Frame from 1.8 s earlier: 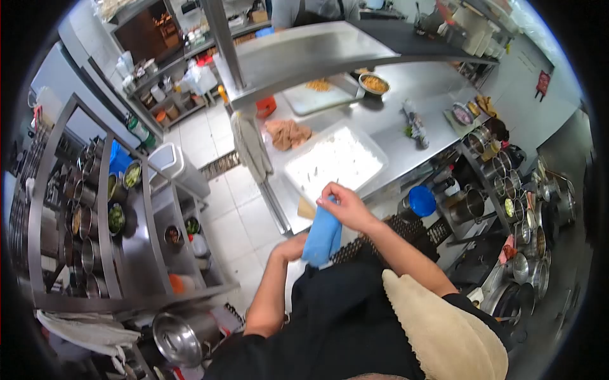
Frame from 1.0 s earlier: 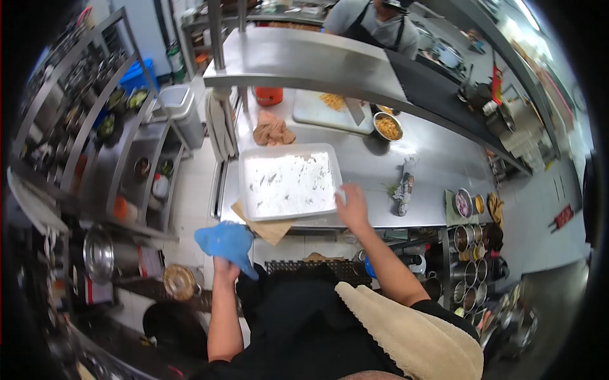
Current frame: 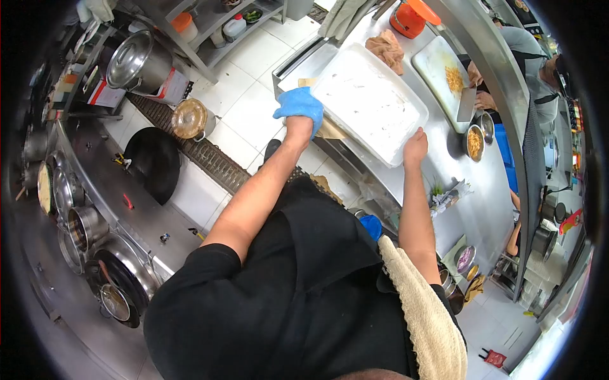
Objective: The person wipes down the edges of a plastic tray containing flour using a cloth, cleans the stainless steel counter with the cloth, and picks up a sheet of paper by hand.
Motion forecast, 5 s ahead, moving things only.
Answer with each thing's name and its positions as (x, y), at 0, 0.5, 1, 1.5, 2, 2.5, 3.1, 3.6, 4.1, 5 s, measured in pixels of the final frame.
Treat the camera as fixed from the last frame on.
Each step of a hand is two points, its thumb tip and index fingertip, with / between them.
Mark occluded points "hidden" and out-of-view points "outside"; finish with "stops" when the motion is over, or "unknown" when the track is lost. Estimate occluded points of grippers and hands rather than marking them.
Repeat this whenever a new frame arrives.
white plastic tray of flour: (369, 103) (370, 103) (377, 113) (376, 113) (376, 127) (377, 133) (380, 127) (379, 125) (381, 126) (415, 154)
blue cloth: (300, 105) (302, 99) (308, 101) (334, 59) (330, 65) (352, 82) (410, 79) (396, 65) (285, 36) (424, 242)
left hand: (316, 100)/(313, 92) (314, 98)/(312, 90) (320, 97)/(322, 93) (349, 47)/(350, 48) (342, 66)/(345, 62) (352, 84)/(352, 85) (418, 81)/(412, 79) (411, 60)/(410, 64) (304, 19)/(302, 28) (403, 223)/(407, 207)
right hand: (421, 128)/(415, 134) (420, 128)/(415, 135) (425, 132)/(420, 139) (425, 132)/(421, 140) (432, 122)/(429, 129) (429, 111)/(426, 117) (429, 111)/(425, 117) (430, 113)/(426, 118) (434, 114)/(432, 120) (434, 252)/(434, 238)

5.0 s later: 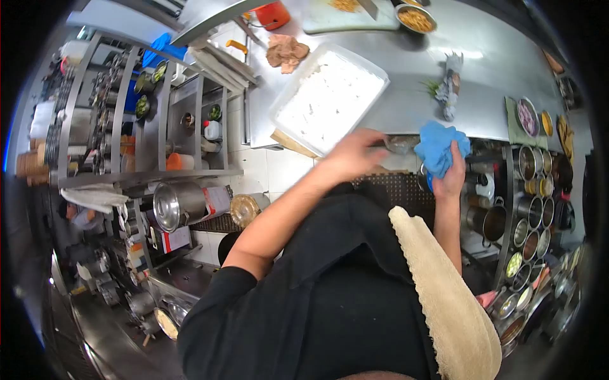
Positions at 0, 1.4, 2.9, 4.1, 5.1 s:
white plastic tray of flour: (329, 99) (343, 100) (357, 121) (306, 89) (331, 95)
blue cloth: (441, 146) (409, 73) (377, 38) (359, 108) (385, 64)
left hand: (384, 153)/(379, 137) (310, 161)/(304, 140) (269, 165)/(272, 146) (271, 146)/(265, 139) (288, 103)/(300, 97)
right hand: (457, 145)/(448, 132) (413, 62)/(405, 58) (433, 137)/(425, 130) (364, 93)/(352, 89) (379, 69)/(372, 82)

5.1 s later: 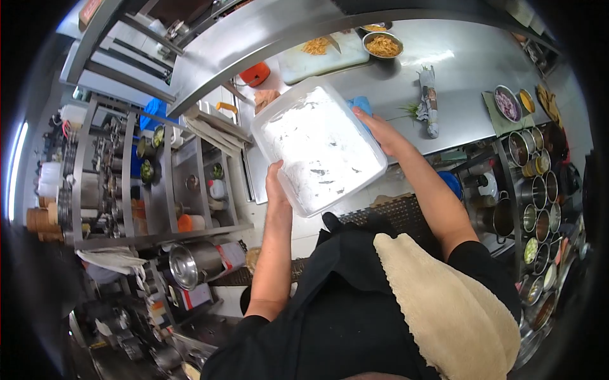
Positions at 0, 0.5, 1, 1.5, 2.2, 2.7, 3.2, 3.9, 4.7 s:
white plastic tray of flour: (318, 147) (315, 127) (313, 110) (324, 122) (347, 144) (281, 185) (231, 260) (224, 262) (218, 261)
blue cloth: (360, 105) (391, 117) (371, 156) (399, 127) (382, 154) (370, 172) (375, 134) (352, 131) (352, 131)
brown paper sheet: (327, 192) (327, 192) (327, 192) (327, 192) (327, 192) (327, 192) (327, 192) (280, 154) (265, 169)
left hand: (282, 161)/(291, 152) (294, 145)/(295, 131) (301, 141)/(294, 125) (311, 160)/(297, 143) (312, 174)/(307, 159) (252, 219)/(243, 200) (225, 293)/(214, 279) (216, 289)/(212, 280) (211, 288)/(207, 278)
right hand: (356, 111)/(353, 123) (386, 117)/(378, 120) (351, 170)/(348, 165) (403, 108)/(382, 97) unknown

